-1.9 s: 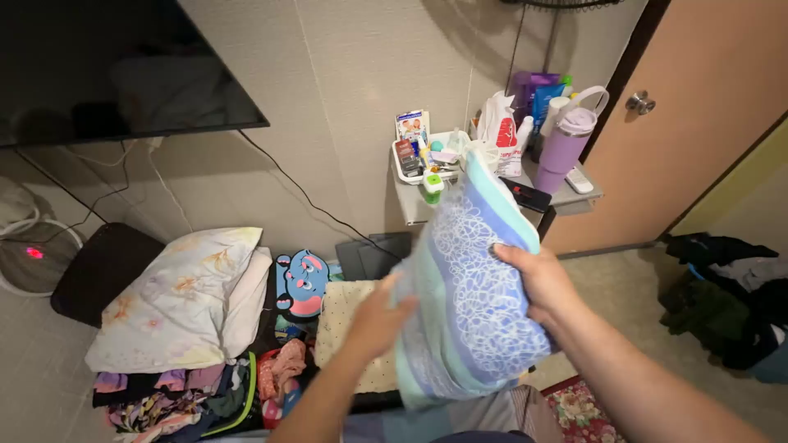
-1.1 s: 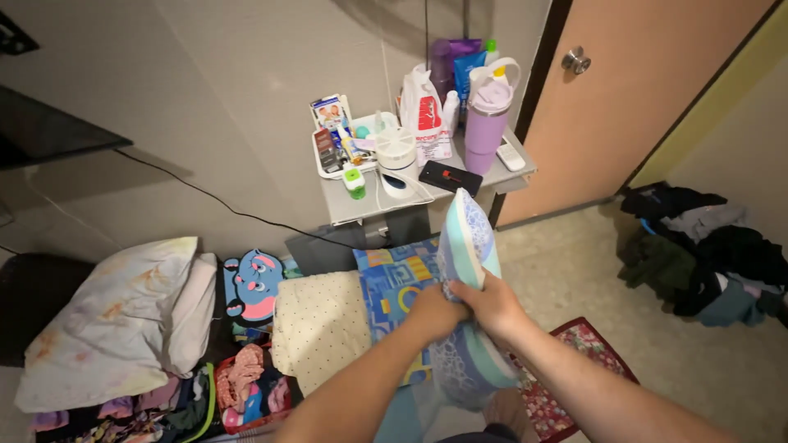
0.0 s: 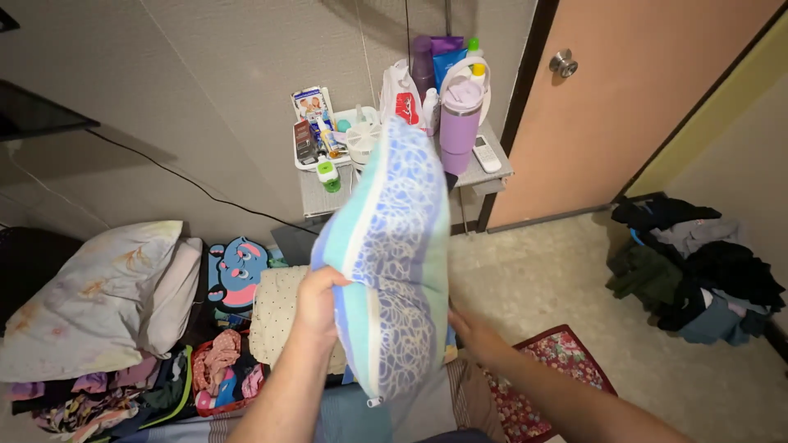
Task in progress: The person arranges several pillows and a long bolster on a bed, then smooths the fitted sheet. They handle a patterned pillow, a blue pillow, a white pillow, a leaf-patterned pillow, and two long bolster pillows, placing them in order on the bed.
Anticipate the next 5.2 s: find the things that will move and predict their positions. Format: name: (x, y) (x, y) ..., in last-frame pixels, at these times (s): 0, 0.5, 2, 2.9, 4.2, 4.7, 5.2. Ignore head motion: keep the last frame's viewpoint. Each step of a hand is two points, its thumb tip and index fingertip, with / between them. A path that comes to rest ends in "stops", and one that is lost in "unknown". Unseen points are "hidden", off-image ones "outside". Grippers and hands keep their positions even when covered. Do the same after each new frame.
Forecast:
mint and lavender striped pillow: (392, 261) (399, 263) (385, 258) (468, 287) (440, 299) (393, 314) outside
left hand: (350, 281)/(367, 243) (378, 273)/(386, 222) (295, 275)/(310, 280) (364, 276)/(374, 269) (391, 280)/(413, 259) (381, 346)/(351, 296) outside/(289, 442)
right hand: (447, 308)/(445, 308) (425, 277)/(416, 224) (483, 276)/(476, 283) (585, 271)/(577, 263) (490, 252)/(492, 246) (417, 256)/(418, 252) (293, 421)/(290, 414)

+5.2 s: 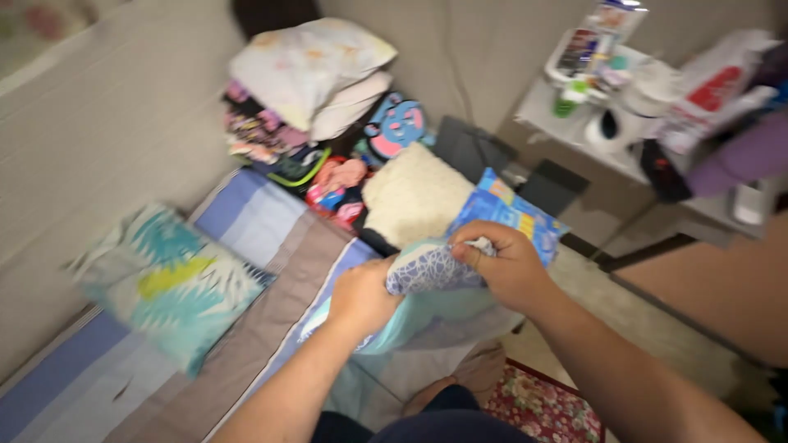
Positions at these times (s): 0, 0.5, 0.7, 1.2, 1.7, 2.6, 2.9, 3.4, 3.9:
mint and lavender striped pillow: (425, 295) (9, 435) outside outside outside outside outside outside outside
left hand: (408, 285)/(407, 263) (62, 405)/(83, 360) outside outside outside outside outside outside outside
right hand: (447, 249)/(449, 242) (250, 307)/(253, 292) (175, 342)/(183, 327) (58, 362)/(83, 353) outside/(16, 313) outside outside outside outside

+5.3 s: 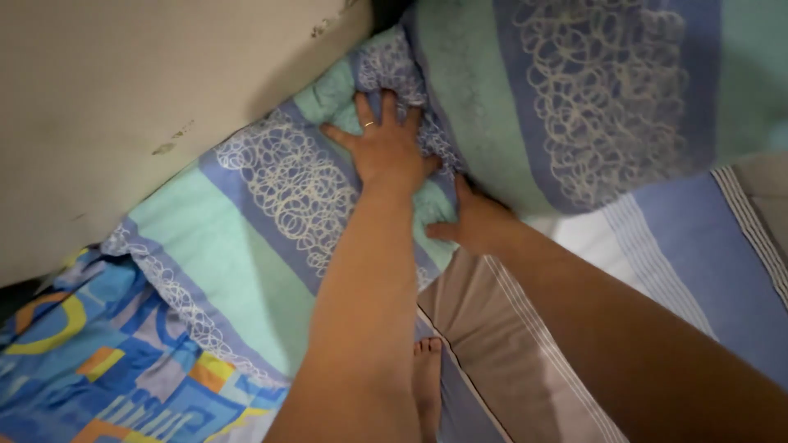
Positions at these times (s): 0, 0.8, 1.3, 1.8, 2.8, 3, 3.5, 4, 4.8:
mint and lavender striped pillow: (295, 215) (299, 219) (309, 212) (369, 200) (369, 200) hidden hidden hidden hidden
left hand: (439, 158)/(417, 107) (311, 290)/(246, 212) (316, 270)/(257, 199) (325, 361)/(292, 285) unknown
right hand: (417, 231)/(458, 174) (406, 252)/(370, 160) (410, 224)/(372, 146) (576, 349)/(568, 265) outside outside outside outside outside

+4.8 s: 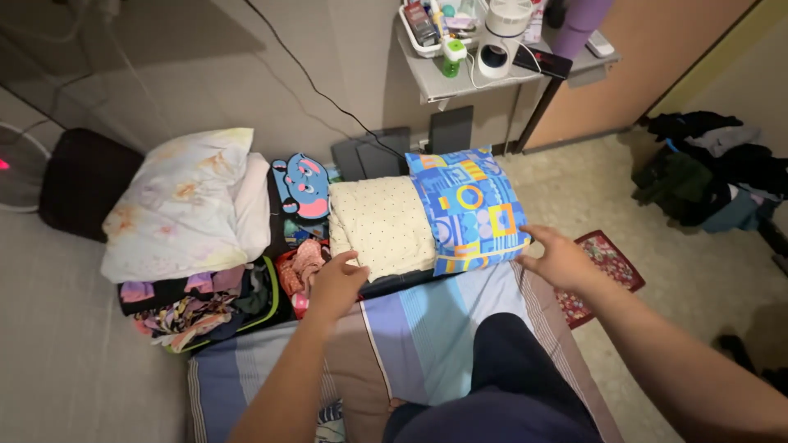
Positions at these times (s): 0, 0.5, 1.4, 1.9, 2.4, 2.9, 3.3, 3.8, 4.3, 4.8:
blue pillow with yellow geometric pattern: (465, 209) (465, 209) (465, 209) (469, 194) (500, 225) (561, 203) (564, 187) (552, 180) (601, 172) (603, 167)
left hand: (368, 270)/(355, 256) (416, 242)/(399, 240) (459, 250)/(444, 259) (498, 200)/(498, 200) (515, 164)/(484, 152) (564, 121)/(570, 104) (599, 74)/(598, 65) (579, 75)/(596, 58) (575, 85)/(582, 79) (574, 79)/(578, 65)
right hand: (519, 259)/(520, 227) (521, 229)/(514, 204) (497, 236)/(490, 221) (507, 242)/(507, 197) (535, 183)/(527, 165) (629, 138)/(621, 113) (717, 179)/(664, 163) (671, 151)/(678, 155) (733, 112)/(745, 108) (726, 97)/(735, 87)

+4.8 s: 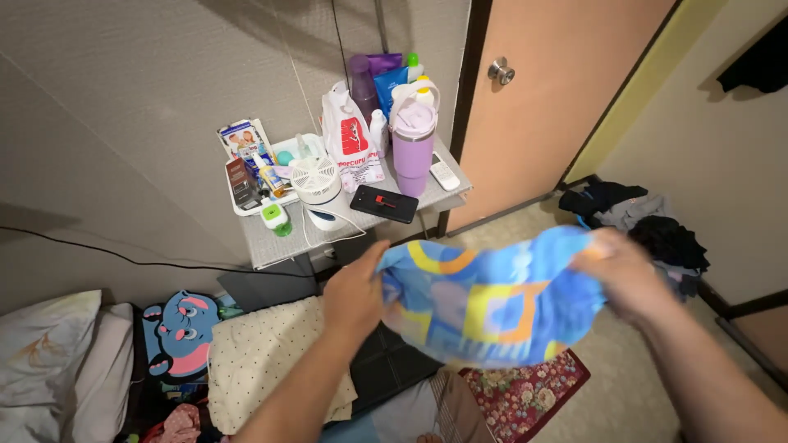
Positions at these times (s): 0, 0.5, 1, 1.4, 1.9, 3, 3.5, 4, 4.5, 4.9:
blue pillow with yellow geometric pattern: (490, 299) (486, 304) (489, 291) (475, 294) (411, 350) outside outside hidden hidden hidden
left hand: (376, 272)/(387, 245) (357, 291)/(370, 260) (365, 279)/(377, 261) (359, 255)/(367, 250) (413, 313)/(397, 275) outside unknown
right hand: (568, 261)/(578, 245) (617, 230)/(617, 235) (610, 213)/(600, 219) (579, 212)/(570, 224) (419, 292)/(430, 280) (245, 430)/(242, 416) outside unknown

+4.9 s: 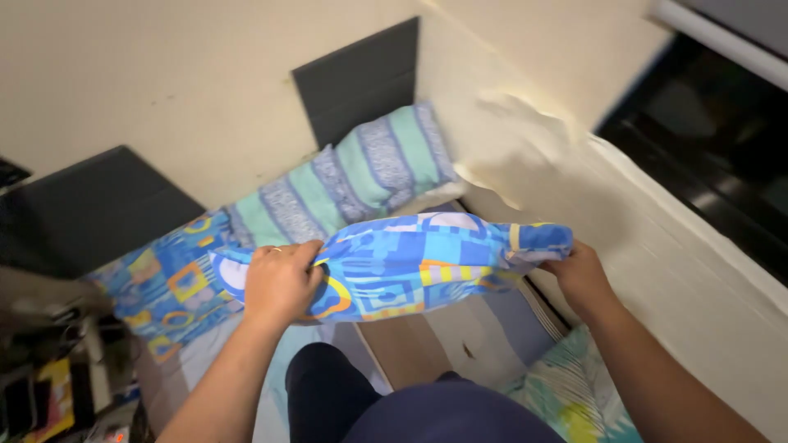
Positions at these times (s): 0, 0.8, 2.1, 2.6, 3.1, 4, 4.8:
blue pillow with yellow geometric pattern: (400, 265) (158, 206) (172, 256) (184, 265) (173, 261) (177, 260) (140, 219)
left hand: (316, 265)/(319, 247) (136, 231)/(142, 229) (171, 258)/(148, 256) (181, 254)/(162, 254) (175, 262)/(150, 258) (181, 266)/(159, 264) (230, 190)/(228, 183)
right hand: (526, 253)/(525, 244) (329, 211)/(329, 205) (241, 254)/(228, 226) (247, 255)/(237, 228) (217, 258)/(203, 247) (222, 262)/(218, 241) (339, 197)/(356, 176)

